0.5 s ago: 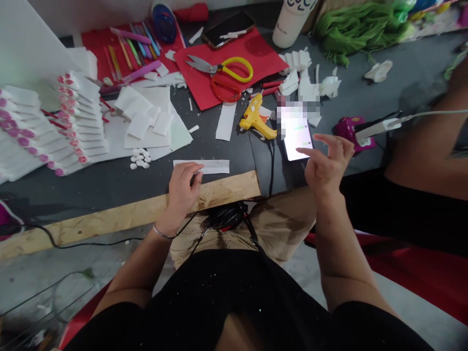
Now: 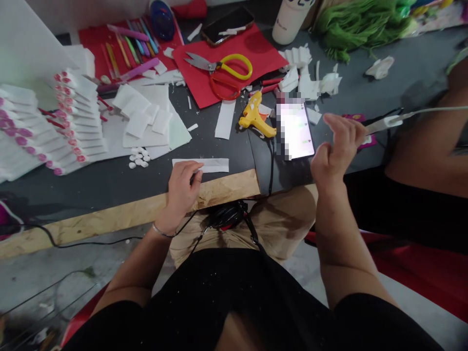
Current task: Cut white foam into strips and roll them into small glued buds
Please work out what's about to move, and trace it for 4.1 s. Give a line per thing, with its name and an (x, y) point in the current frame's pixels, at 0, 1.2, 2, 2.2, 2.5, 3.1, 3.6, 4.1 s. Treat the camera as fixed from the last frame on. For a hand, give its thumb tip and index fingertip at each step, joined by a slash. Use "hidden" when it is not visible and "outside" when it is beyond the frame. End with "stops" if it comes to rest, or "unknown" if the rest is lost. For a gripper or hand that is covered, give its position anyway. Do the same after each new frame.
right hand: (318, 153)/(320, 121) (287, 124)/(278, 103) (305, 149)/(314, 112) (305, 149)/(310, 115) (312, 150)/(317, 123) (311, 159)/(316, 141) (276, 154)/(307, 127) (284, 145)/(313, 123)

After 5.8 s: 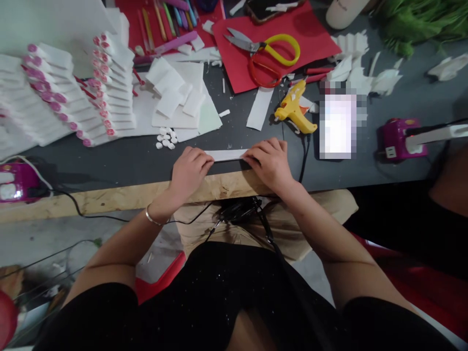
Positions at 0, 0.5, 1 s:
left hand: (211, 161)/(212, 163) (208, 158)/(200, 163) (210, 158)/(198, 163)
right hand: (243, 155)/(242, 159) (250, 154)/(251, 158) (247, 152)/(256, 158)

